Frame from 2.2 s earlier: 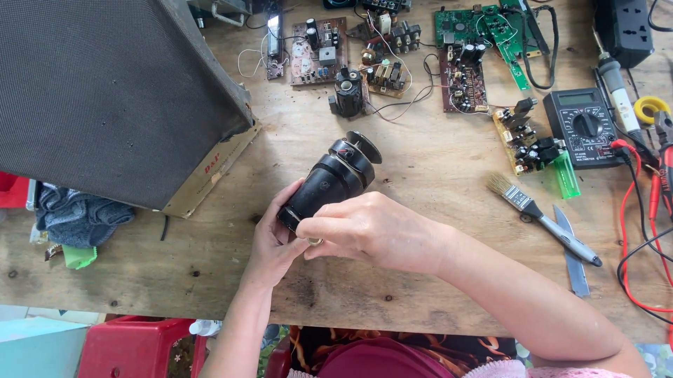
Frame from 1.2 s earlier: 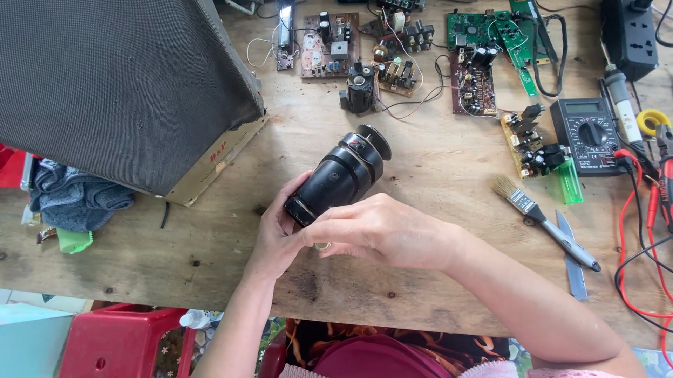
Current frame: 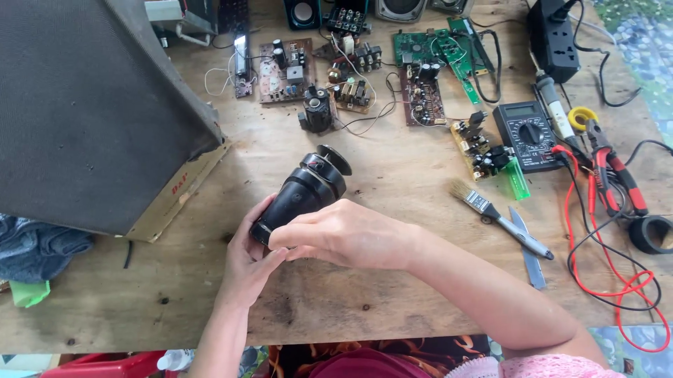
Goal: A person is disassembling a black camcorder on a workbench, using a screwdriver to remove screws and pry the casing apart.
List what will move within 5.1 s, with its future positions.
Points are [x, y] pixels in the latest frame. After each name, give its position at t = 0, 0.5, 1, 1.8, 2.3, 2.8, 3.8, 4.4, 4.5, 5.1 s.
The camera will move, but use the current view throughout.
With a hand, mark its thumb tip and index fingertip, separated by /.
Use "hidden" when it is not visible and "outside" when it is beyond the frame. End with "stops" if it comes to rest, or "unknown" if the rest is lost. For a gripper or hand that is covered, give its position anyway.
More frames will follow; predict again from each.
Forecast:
black cylindrical camcorder: [301, 195] [303, 196] [305, 195] [296, 198] [298, 193] [300, 193] [305, 193] [304, 190] [304, 192] [329, 207]
clear-handled screwdriver: [274, 259] [274, 259] hidden hidden [276, 250] [267, 248] [270, 245] [270, 237] [275, 232] [378, 202]
left hand: [289, 248]/[269, 197] [289, 259]/[272, 201] [292, 246]/[273, 199] [256, 225]/[263, 199] [267, 235]/[262, 199] [273, 229]/[267, 203] [289, 245]/[270, 200] [288, 242]/[270, 197] [285, 242]/[269, 198] [314, 256]/[313, 205]
right hand: [291, 252]/[265, 245] [268, 270]/[279, 253] [290, 256]/[273, 242] [301, 260]/[245, 264] [286, 260]/[261, 242] [278, 266]/[270, 246] [283, 255]/[268, 250] [289, 245]/[265, 236] [288, 240]/[266, 226] [386, 199]/[375, 172]

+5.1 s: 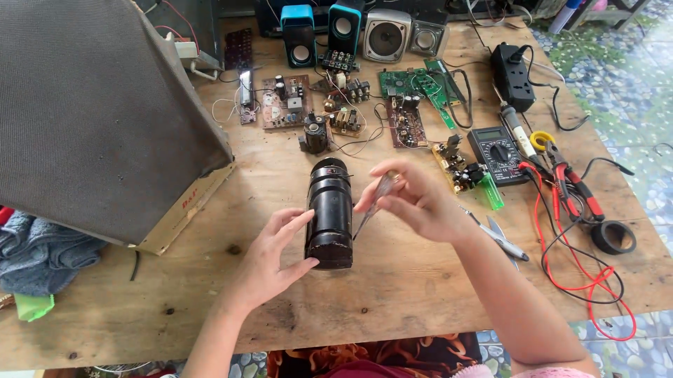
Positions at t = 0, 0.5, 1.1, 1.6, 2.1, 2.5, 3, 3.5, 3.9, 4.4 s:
black cylindrical camcorder: [329, 215] [330, 216] [325, 224] [316, 207] [324, 192] [315, 198] stops
clear-handled screwdriver: [374, 203] [384, 177] [376, 176] [334, 176] [378, 161] [393, 186] [379, 199] [371, 204] stops
left hand: [316, 260]/[315, 213] [303, 283]/[331, 205] [305, 260]/[343, 221] [331, 242]/[336, 184] [344, 215]/[323, 157] [327, 220]/[305, 164] [299, 228]/[290, 169] [294, 222]/[288, 163] [297, 218]/[288, 163] [296, 216]/[284, 160]
right hand: [381, 200]/[371, 177] [385, 190]/[373, 165] [369, 187]/[368, 169] [334, 182]/[339, 178] [374, 173]/[379, 172] [375, 192]/[374, 190] [363, 194]/[359, 193] [363, 196]/[357, 199] [360, 197]/[354, 195] [360, 195]/[352, 191]

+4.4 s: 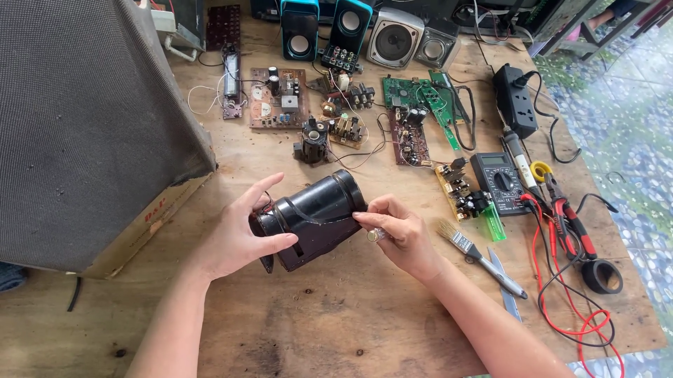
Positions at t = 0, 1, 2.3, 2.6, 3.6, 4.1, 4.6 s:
black cylindrical camcorder: [309, 220] [309, 221] [320, 227] stops
clear-handled screwdriver: [375, 235] [376, 238] [439, 216] [437, 227] [383, 217] stops
left hand: [290, 245]/[279, 175] [288, 246]/[278, 177] [298, 262]/[291, 182] [299, 265]/[296, 184] stops
right hand: [364, 222]/[356, 217] [364, 222]/[356, 219] [428, 221]/[427, 206] [443, 228]/[461, 199] [392, 220]/[379, 199] stops

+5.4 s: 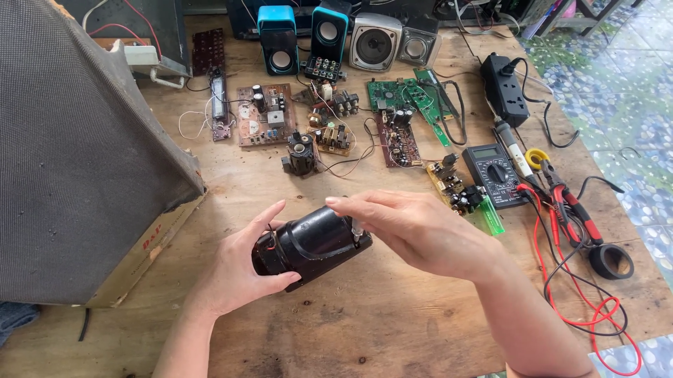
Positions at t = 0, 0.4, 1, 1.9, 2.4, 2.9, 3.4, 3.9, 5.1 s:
clear-handled screwdriver: [356, 229] [363, 232] [377, 228] [363, 235] [373, 245] [383, 255] [396, 246] [388, 249] hidden
left hand: [294, 278]/[285, 202] [295, 277]/[285, 202] [292, 279]/[282, 203] [299, 284]/[288, 208] [301, 284]/[290, 209] stops
right hand: [364, 225]/[331, 201] [358, 241]/[348, 225] [383, 228]/[347, 196] [376, 248]/[340, 242] [368, 253]/[340, 241] [374, 270]/[384, 258] [406, 248]/[368, 232] [382, 266]/[379, 253] [387, 272]/[375, 261]

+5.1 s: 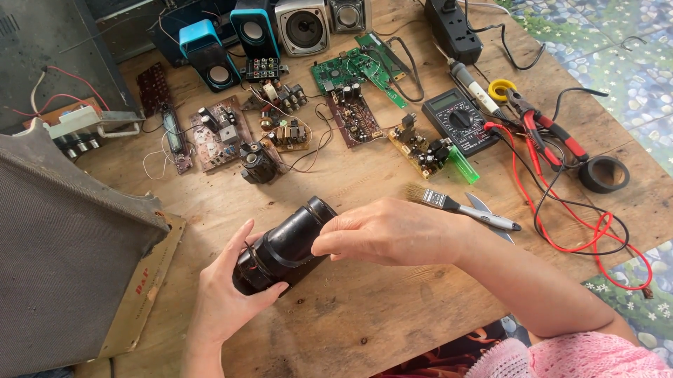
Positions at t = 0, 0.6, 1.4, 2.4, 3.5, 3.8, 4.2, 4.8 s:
right hand: [337, 259]/[320, 253] [334, 265]/[331, 256] [326, 244]/[307, 230] [325, 259]/[320, 249] [334, 253]/[314, 239] [321, 260]/[324, 237] [335, 264]/[311, 247] [321, 265]/[332, 244]

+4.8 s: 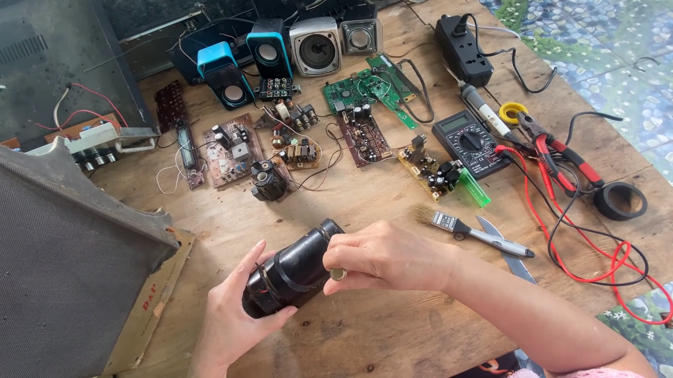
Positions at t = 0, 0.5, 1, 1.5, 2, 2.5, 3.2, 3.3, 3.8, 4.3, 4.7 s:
black cylindrical camcorder: [293, 270] [291, 270] [293, 271] [292, 269] [295, 270] [300, 271] [294, 227] [295, 226] [289, 227] [253, 234] [285, 243]
clear-handled screwdriver: [338, 273] [340, 268] [342, 272] [345, 270] [366, 253] [374, 261] [362, 207] [364, 205] [369, 201] [373, 193] [404, 240]
left hand: [292, 310]/[263, 243] [292, 310]/[263, 241] [293, 310]/[263, 243] [292, 309]/[264, 242] [294, 310]/[265, 243] [297, 311]/[271, 247] [283, 262]/[307, 251] [286, 261]/[310, 249] [291, 264]/[297, 247] [263, 276]/[199, 238] [283, 287]/[235, 236]
right hand: [328, 291]/[339, 269] [341, 281]/[311, 259] [334, 293]/[343, 270] [331, 291]/[343, 266] [350, 270]/[353, 252] [356, 276]/[361, 261] [346, 198]/[354, 194] [347, 197]/[355, 192] [351, 190]/[359, 190] [370, 175]/[372, 177] [429, 245]/[426, 231]

